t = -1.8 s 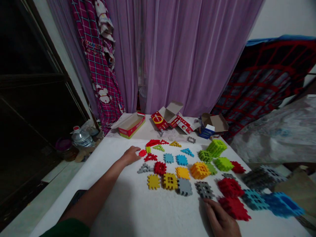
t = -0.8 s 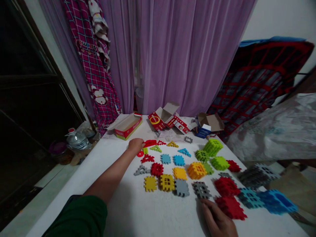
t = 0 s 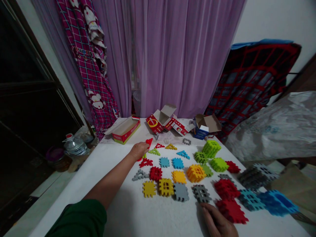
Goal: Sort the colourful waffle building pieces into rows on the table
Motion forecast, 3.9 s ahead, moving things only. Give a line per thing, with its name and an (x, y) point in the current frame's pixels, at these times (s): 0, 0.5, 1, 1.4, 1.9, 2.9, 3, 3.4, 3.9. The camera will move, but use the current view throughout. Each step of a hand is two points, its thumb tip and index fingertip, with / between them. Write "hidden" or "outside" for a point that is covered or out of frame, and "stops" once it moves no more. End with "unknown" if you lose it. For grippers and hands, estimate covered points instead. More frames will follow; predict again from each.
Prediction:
long red and green cardboard box: (125, 130) (125, 130) (125, 130) (123, 141) (108, 173) (114, 194) (116, 192) (117, 191) (118, 188)
left hand: (148, 149)/(149, 149) (131, 143)/(132, 141) (123, 138)/(122, 138) (114, 151)/(114, 152) (105, 188)/(105, 189) (124, 218)/(124, 218) (124, 217)/(123, 216) (121, 218)/(122, 212) (124, 217)/(128, 209)

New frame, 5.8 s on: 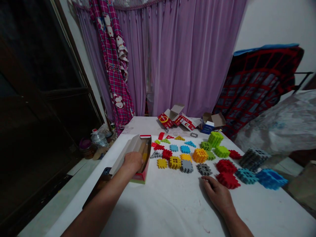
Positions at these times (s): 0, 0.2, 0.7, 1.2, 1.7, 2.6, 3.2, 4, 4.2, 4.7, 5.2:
left hand: (141, 159)/(140, 160) (144, 162)/(143, 164) (141, 170)/(144, 168) (139, 161)/(141, 161) (131, 167)/(127, 159) (145, 171)/(144, 160) (151, 180)/(149, 183) (143, 185)/(145, 188) (143, 185)/(145, 188) (144, 186)/(142, 189) (146, 187)/(144, 185)
right hand: (204, 181)/(201, 179) (204, 180)/(201, 179) (203, 181)/(201, 179) (195, 174)/(192, 172) (150, 162)/(148, 166) (154, 165)/(150, 167) (154, 154)/(152, 147) (158, 159)/(155, 151) (154, 158)/(149, 157) (144, 158)/(145, 156) unknown

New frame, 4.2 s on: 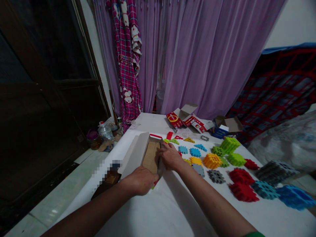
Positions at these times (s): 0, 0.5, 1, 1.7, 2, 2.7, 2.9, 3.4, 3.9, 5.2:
long red and green cardboard box: (150, 157) (149, 157) (148, 158) (149, 158) (150, 159) (149, 157) (150, 157) (153, 152) (151, 150) (151, 149)
left hand: (152, 184)/(153, 187) (153, 185)/(151, 188) (155, 186)/(152, 183) (150, 188)/(149, 181) (150, 180)/(146, 161) (152, 174)/(137, 160) (152, 175)/(135, 161) (150, 170)/(144, 156) (150, 171)/(149, 156) (151, 164)/(150, 160)
right hand: (163, 158)/(158, 156) (152, 156)/(152, 154) unknown

